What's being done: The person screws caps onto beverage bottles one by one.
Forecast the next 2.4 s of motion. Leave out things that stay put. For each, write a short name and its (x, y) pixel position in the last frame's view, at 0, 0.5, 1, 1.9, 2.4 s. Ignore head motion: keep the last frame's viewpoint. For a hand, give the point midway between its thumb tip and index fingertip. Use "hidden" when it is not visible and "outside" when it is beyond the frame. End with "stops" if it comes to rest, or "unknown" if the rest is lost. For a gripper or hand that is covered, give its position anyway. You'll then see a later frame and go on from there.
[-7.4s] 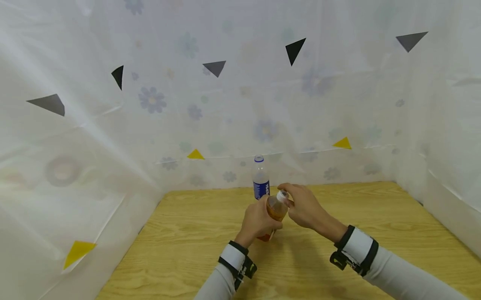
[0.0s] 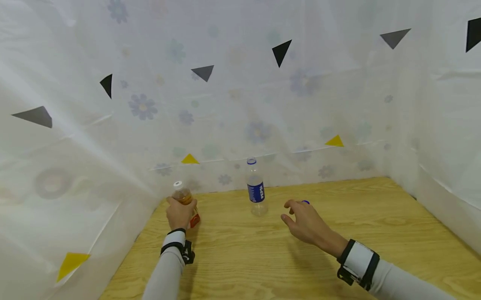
left hand: (186, 199) (187, 199) (188, 199) (196, 156) (239, 150)

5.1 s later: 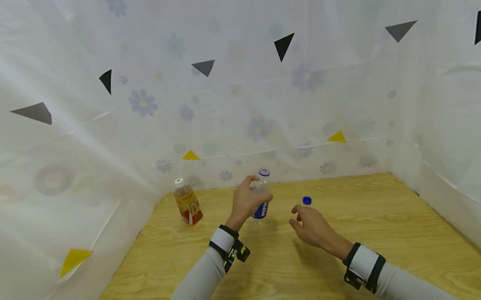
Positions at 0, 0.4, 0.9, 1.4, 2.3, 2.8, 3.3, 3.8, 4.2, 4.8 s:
right hand: (293, 218) (293, 218) (292, 209) (298, 180) (308, 198) (309, 202) (307, 202) (311, 202) (313, 202) (310, 192)

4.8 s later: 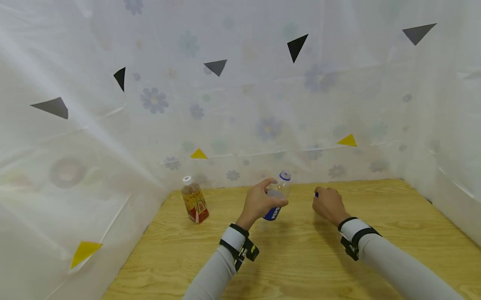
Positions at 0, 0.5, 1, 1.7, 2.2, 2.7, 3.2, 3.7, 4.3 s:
blue bottle cap: (317, 194) (315, 190) (312, 175) (301, 171) (293, 168) (289, 174) stops
right hand: (318, 195) (314, 189) (311, 175) (298, 171) (293, 168) (289, 173) (289, 175) (290, 176) (287, 170)

